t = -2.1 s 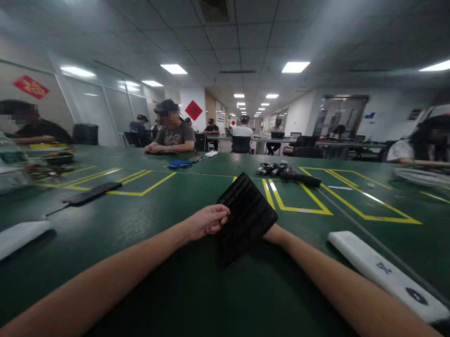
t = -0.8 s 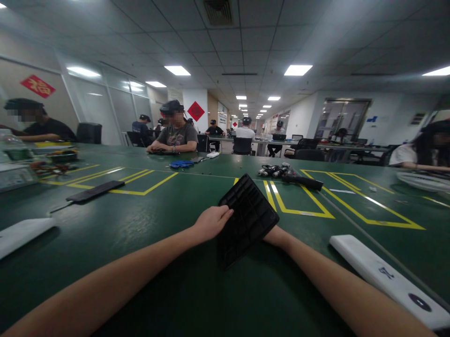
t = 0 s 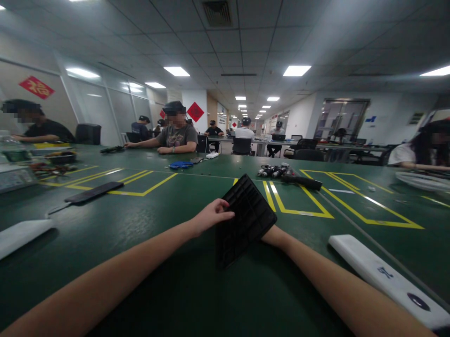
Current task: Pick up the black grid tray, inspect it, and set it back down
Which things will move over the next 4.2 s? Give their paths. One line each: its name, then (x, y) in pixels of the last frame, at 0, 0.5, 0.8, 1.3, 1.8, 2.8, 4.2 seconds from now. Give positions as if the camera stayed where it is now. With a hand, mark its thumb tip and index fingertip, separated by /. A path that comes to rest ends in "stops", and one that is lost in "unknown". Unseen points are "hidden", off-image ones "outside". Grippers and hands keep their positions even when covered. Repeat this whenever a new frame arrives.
black grid tray: (244, 220) (225, 198) (182, 195) (187, 197) (187, 197) (187, 198) (250, 216)
small black handheld device: hidden (253, 205) (276, 203) (286, 206) (286, 206) (277, 205) hidden
left hand: (232, 215)/(228, 208) (216, 200)/(210, 198) (187, 195)/(175, 198) (223, 216)/(232, 210) (228, 211)/(229, 211) (187, 197)/(179, 197) (239, 220)/(235, 211)
right hand: (241, 225)/(234, 210) (251, 213)/(247, 192) (274, 206)/(275, 190) (234, 221)/(237, 206) (258, 204)/(258, 196) (274, 205)/(279, 201) (247, 223)/(238, 208)

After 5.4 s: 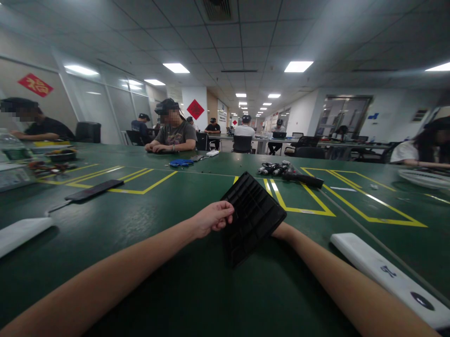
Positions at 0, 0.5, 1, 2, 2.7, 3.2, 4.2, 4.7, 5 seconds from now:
black grid tray: (252, 216) (251, 216) (250, 216) (246, 217) (243, 219) (186, 194) stops
small black handheld device: hidden hidden hidden hidden hidden (278, 201) (286, 206) (280, 204) (280, 204)
left hand: (236, 211)/(232, 213) (237, 212)/(232, 214) (235, 210)/(230, 214) (237, 211)/(231, 206) (236, 216)/(229, 206) (192, 193)/(178, 195) (234, 216)/(232, 208) (210, 190)/(208, 192) (183, 191)/(179, 192)
right hand: (249, 224)/(238, 214) (247, 223)/(237, 210) (248, 223)/(238, 208) (246, 229)/(233, 219) (244, 231)/(233, 224) (275, 206)/(275, 200) (250, 207)/(251, 200) (275, 206)/(278, 202) (275, 205)/(279, 201)

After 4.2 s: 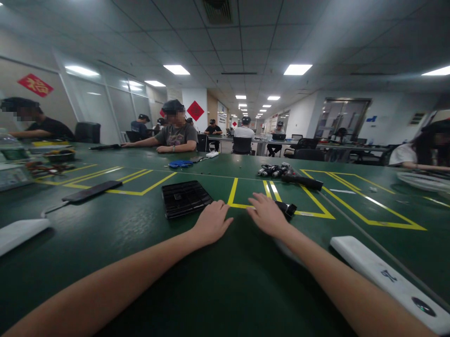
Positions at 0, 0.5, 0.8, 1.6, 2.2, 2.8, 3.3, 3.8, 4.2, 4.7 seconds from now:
black grid tray: (186, 198) (186, 198) (187, 198) (239, 202) (245, 221) stops
left hand: (233, 219)/(231, 211) (209, 193)/(207, 194) (182, 194)/(178, 194) (230, 207)/(225, 206) (230, 219)/(230, 213) (223, 215)/(222, 212) (228, 213)/(224, 214) (230, 216)/(225, 218) (227, 218)/(227, 217) (220, 208)/(216, 210)
right hand: (249, 210)/(250, 203) (274, 209)/(278, 204) (274, 208)/(278, 204) (243, 219)/(238, 208) (240, 229)/(229, 215) (241, 232)/(230, 215) (241, 228)/(229, 216) (239, 231)/(229, 217) stops

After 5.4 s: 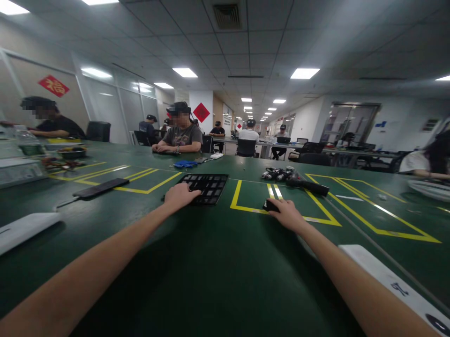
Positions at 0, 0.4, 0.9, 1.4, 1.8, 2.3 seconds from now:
black grid tray: (199, 189) (182, 194) stops
small black handheld device: (274, 206) (279, 208) stops
left hand: (201, 191)/(189, 195) (189, 188)/(180, 193) (228, 224)/(235, 220) (228, 222)/(223, 223) (196, 188)/(197, 191) (192, 195)/(180, 199)
right hand: (271, 211)/(268, 199) (274, 208)/(276, 199) (226, 241)/(229, 224) (276, 208)/(280, 206) stops

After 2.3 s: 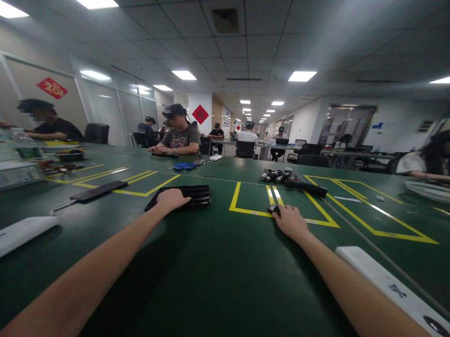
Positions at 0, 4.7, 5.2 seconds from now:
black grid tray: (181, 197) (237, 213) (181, 198)
left hand: (192, 198)/(180, 202) (226, 216)/(219, 212) (189, 198)/(175, 201)
right hand: (274, 212)/(277, 208) (244, 228)/(238, 212) (268, 213)/(268, 205)

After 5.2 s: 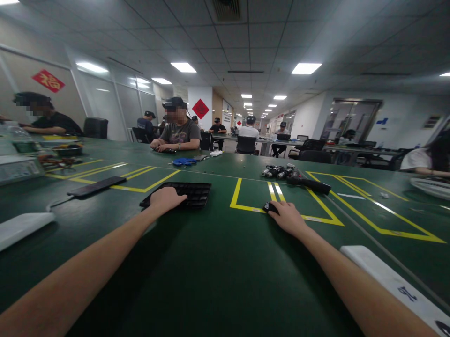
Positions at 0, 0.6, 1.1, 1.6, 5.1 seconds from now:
black grid tray: (179, 196) (177, 196) (177, 196) (177, 196) (247, 225)
left hand: (187, 195)/(173, 199) (217, 227)/(231, 221) (217, 215)/(209, 215) (190, 187)/(191, 191) (229, 220)/(221, 229)
right hand: (271, 212)/(270, 203) (219, 253)/(222, 231) (267, 209)/(270, 204) (270, 212)/(272, 207) (245, 232)/(234, 216)

